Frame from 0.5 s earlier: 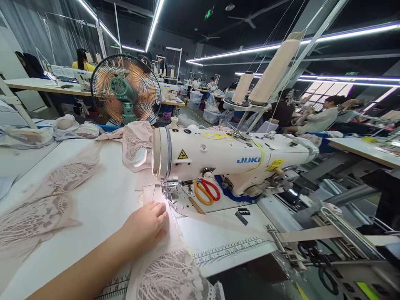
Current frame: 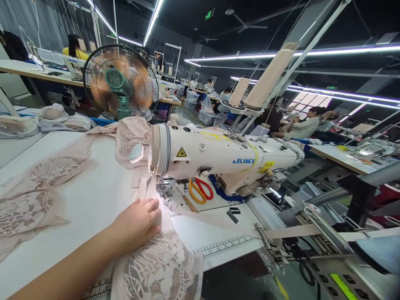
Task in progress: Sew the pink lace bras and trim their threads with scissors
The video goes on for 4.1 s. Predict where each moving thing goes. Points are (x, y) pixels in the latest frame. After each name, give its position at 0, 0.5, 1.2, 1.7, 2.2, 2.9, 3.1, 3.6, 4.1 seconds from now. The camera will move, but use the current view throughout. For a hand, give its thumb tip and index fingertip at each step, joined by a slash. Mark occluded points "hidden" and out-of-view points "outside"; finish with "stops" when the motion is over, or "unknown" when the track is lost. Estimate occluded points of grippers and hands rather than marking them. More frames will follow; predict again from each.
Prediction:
pink lace bra: (156, 267) (147, 261) (139, 245) (135, 232) (133, 238) (133, 242) (135, 241) (136, 239) (137, 228)
left hand: (154, 225)/(157, 221) (159, 219)/(155, 224) (158, 215)/(161, 203) (155, 214)/(155, 197) (144, 222)/(152, 228) (146, 228)/(159, 222) (149, 225)/(153, 225) (147, 212)/(157, 208) (139, 196)/(154, 192)

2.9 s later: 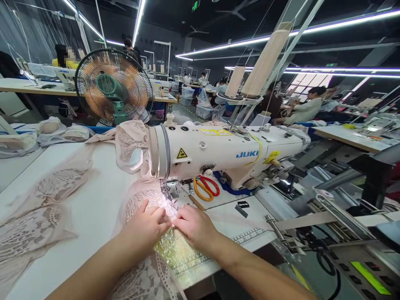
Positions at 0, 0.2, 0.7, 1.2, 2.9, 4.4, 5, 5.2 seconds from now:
pink lace bra: (144, 248) (145, 247) (146, 245) (146, 234) (152, 228) (150, 211) (149, 195) (149, 192)
left hand: (155, 233)/(168, 225) (158, 230)/(163, 229) (154, 216)/(164, 211) (145, 202)/(159, 196) (156, 201)/(154, 207) (149, 226)/(144, 197) (143, 201)/(141, 181) (144, 197)/(141, 181)
right hand: (177, 225)/(180, 229) (179, 224)/(179, 228) (178, 230)/(166, 206) (176, 233)/(163, 200) unknown

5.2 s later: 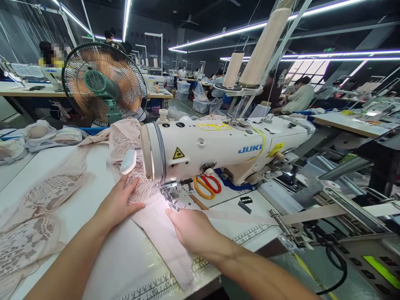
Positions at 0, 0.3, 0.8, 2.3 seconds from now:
pink lace bra: (147, 194) (145, 190) (143, 188) (135, 177)
left hand: (143, 200)/(139, 183) (139, 191)/(135, 179) (158, 239)/(165, 231) (158, 221)/(163, 215)
right hand: (183, 230)/(171, 220) (185, 237)/(175, 230) (189, 249)/(181, 243) (180, 226)/(168, 210)

